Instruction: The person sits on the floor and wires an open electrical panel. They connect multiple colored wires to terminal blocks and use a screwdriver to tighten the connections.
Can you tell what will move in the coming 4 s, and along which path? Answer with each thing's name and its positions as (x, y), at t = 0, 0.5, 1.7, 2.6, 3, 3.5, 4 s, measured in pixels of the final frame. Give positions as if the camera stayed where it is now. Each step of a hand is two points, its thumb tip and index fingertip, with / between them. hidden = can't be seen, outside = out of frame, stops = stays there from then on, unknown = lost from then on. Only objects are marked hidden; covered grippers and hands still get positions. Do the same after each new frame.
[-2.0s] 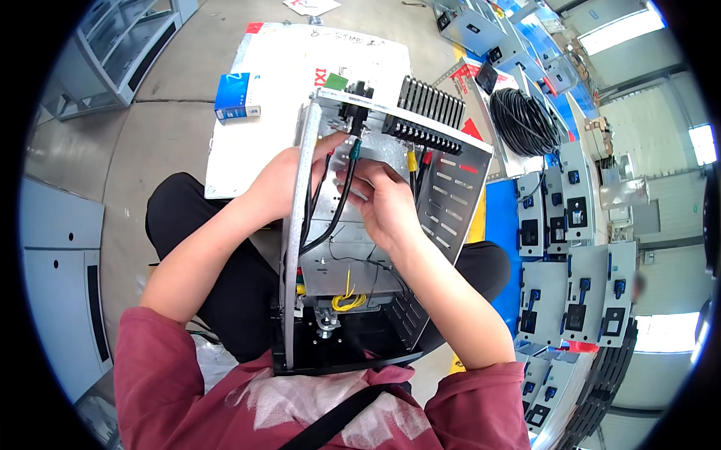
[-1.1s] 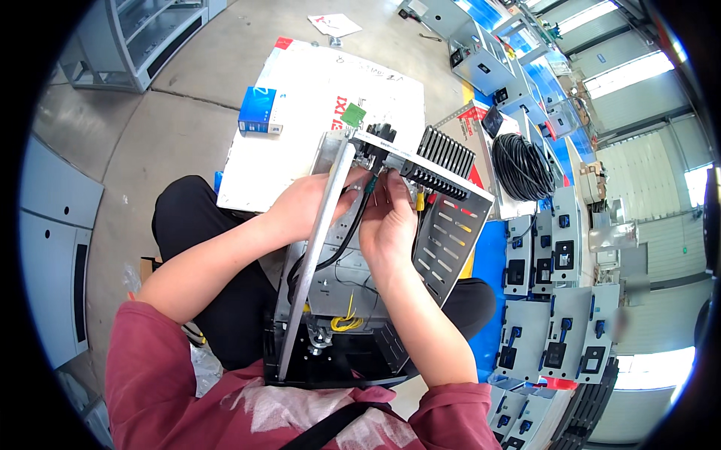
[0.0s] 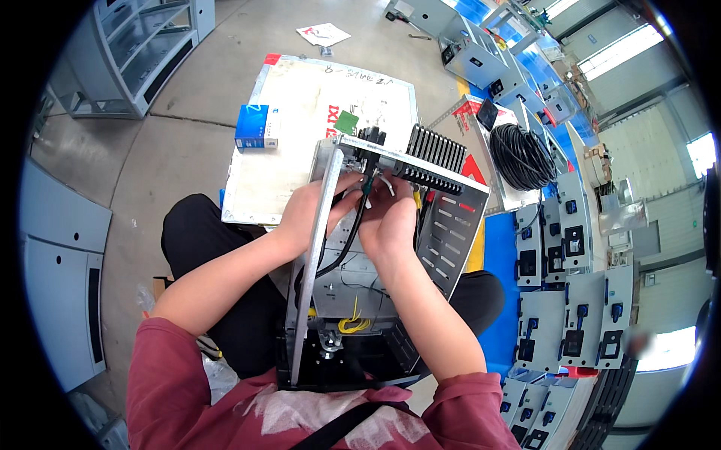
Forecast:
right hand: (398, 174)/(384, 177) (381, 169)/(377, 169) (379, 166)/(377, 169) (370, 166)/(369, 167) (373, 164)/(369, 167) (373, 159)/(367, 163) (372, 157)/(365, 161)

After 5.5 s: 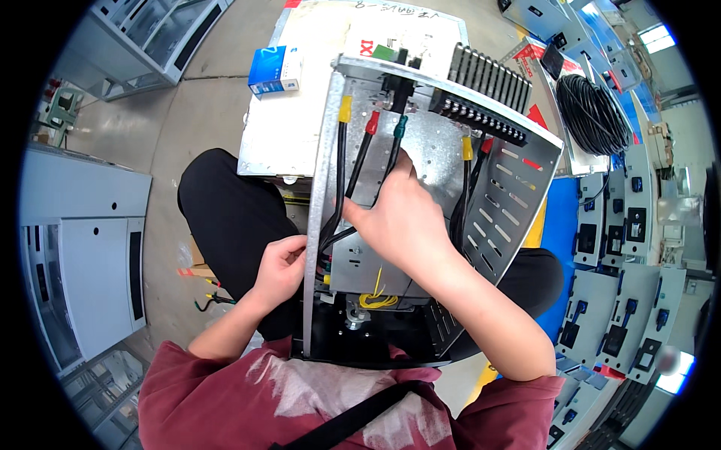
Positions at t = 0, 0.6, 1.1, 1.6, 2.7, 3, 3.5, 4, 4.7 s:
open metal electrical panel chassis: (406, 219) (412, 216) (414, 214) (417, 215) (414, 210) (414, 211) (411, 209) stops
black cable with red sleeve: (355, 174) (355, 174) (373, 177) (376, 173) (382, 152) (368, 168) (376, 171) (368, 166) (377, 158)
left hand: (316, 249)/(323, 246) (324, 239)/(330, 239) (351, 209)/(354, 185) (355, 208)/(351, 199) (371, 222)/(365, 219) (346, 210)/(343, 203) (364, 210)/(355, 214) (359, 204)/(357, 207) (385, 222)/(371, 214)
right hand: (351, 204)/(405, 165) (360, 198)/(396, 158) (377, 202)/(399, 178) (388, 206)/(409, 196) (526, 204)/(526, 157) (529, 202)/(528, 159) (526, 208)/(518, 172) (529, 207)/(524, 163) (525, 210)/(519, 169)

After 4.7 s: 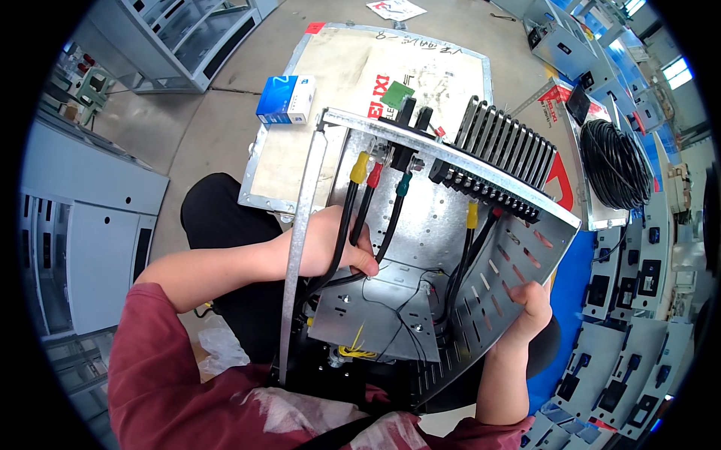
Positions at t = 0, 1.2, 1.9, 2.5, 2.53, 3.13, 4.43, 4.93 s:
open metal electrical panel chassis: (406, 261) (419, 266) (411, 268) (409, 264) (409, 266) (405, 266) (400, 266) (400, 276)
black cable with red sleeve: (359, 223) (350, 258) (362, 243) (365, 219) (365, 218) (351, 227) (346, 229) (350, 224)
left hand: (377, 275)/(366, 263) (325, 274)/(329, 278) (340, 276)/(327, 287) (346, 257)/(344, 254) (348, 257)/(345, 255) (335, 244)/(333, 247) (311, 267)/(304, 270) (344, 278)/(323, 259)
right hand: (525, 281)/(529, 231) (544, 284)/(543, 240) (558, 272)/(560, 223) (528, 283)/(534, 225) (528, 283)/(533, 226) (523, 278)/(529, 225) (523, 283)/(530, 231) (508, 279)/(520, 230)

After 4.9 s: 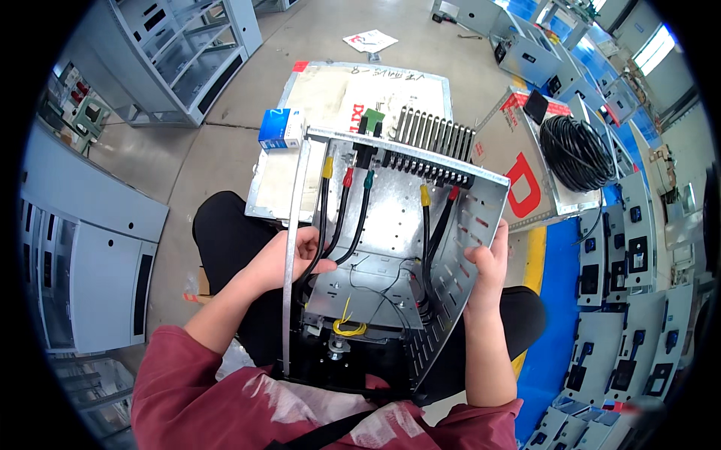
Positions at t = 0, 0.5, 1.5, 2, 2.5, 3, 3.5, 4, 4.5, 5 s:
open metal electrical panel chassis: (383, 261) (381, 257) (371, 255) (361, 251) (359, 253) (369, 259) (376, 256) (379, 256) (386, 258) (379, 259)
open-end wrench with red tape: hidden hidden hidden hidden hidden hidden hidden (511, 133) (519, 205) (396, 200)
black cable with red sleeve: (339, 225) (339, 229) (331, 230) (322, 222) (325, 227) (331, 226) (333, 227) (333, 226) (334, 233) (344, 229)
left hand: (337, 270)/(318, 257) (359, 196)/(358, 199) (356, 173)/(359, 173) (335, 155)/(342, 162) (344, 166)/(349, 173) (353, 175)/(354, 181) (355, 173)/(367, 172) (356, 175)/(369, 175) (363, 175)/(370, 175) (373, 174)/(382, 176)
right hand: (472, 250)/(480, 212) (472, 249)/(480, 214) (519, 199)/(506, 188) (432, 178)/(450, 161) (421, 174)/(411, 148) (429, 157)/(431, 149) (450, 154)/(454, 153) (514, 150)/(509, 147) (521, 229)/(508, 223) (407, 210)/(412, 209)

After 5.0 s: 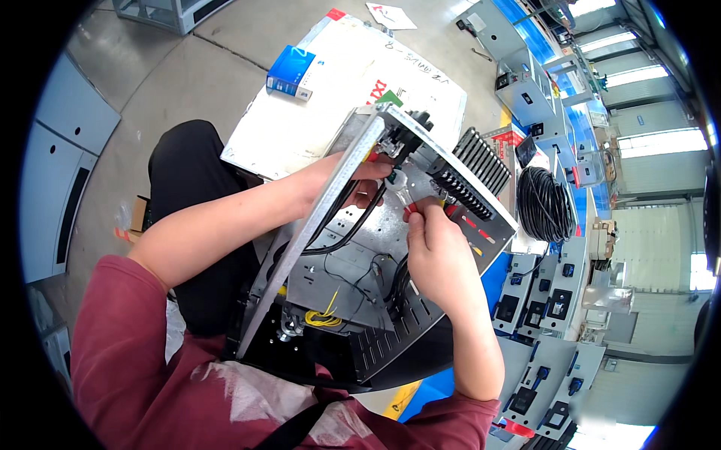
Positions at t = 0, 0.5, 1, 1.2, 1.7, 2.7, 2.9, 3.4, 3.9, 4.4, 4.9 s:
open-end wrench with red tape: (407, 202) (422, 194) (412, 194) (402, 198) (413, 206) (439, 209) (445, 217) (446, 213) (444, 209) (418, 231) (396, 210)
black cable with red sleeve: (336, 211) hidden hidden hidden hidden (318, 233) (321, 235) (324, 233) (320, 232) (330, 219) (340, 204)
left hand: (391, 168)/(392, 169) (395, 168)/(396, 172) (397, 169)/(395, 172) (395, 169)/(396, 172) (393, 169)/(401, 171) (401, 168)/(414, 171) (398, 173)/(416, 170) (396, 179)/(414, 173) (402, 173)/(413, 174) (401, 176)/(407, 175) (397, 173)/(400, 176)
right hand: (417, 217)/(417, 216) (423, 214)/(431, 208) (403, 217)/(419, 204) (392, 226)/(412, 195) (398, 233)/(420, 201) (422, 212)/(430, 206) (431, 225)/(441, 216) (433, 224)/(444, 215) (444, 224)/(448, 209) (390, 263)/(410, 245) (392, 227)/(388, 213)

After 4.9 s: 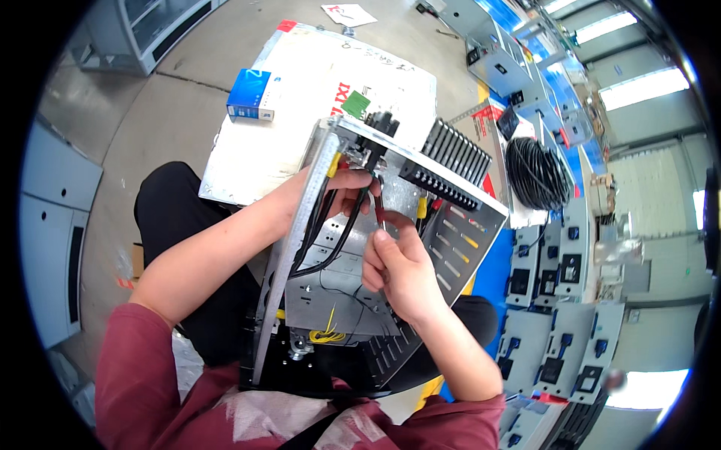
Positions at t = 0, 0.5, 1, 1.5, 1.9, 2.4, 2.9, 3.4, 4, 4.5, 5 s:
open-end wrench with red tape: (380, 214) (373, 197) (388, 207) (405, 202) (383, 214) (379, 204) (382, 197) (378, 188) (398, 201) (377, 202) (378, 190)
left hand: (371, 177)/(376, 178) (365, 173)/(367, 175) (373, 171)/(365, 175) (372, 171)/(377, 173) (369, 174)/(380, 168) (370, 174)/(373, 170) (366, 174)/(370, 170) (369, 171)/(374, 166) (374, 172)/(379, 170) stops
right hand: (378, 233)/(372, 218) (373, 216)/(368, 194) (380, 224)/(391, 192) (439, 221)/(417, 220) (378, 253)/(365, 225) (378, 222)/(370, 221) (379, 214)/(365, 209) (374, 202)/(362, 198) (416, 212)/(417, 223) (378, 219)/(365, 207) (374, 206)/(366, 193)

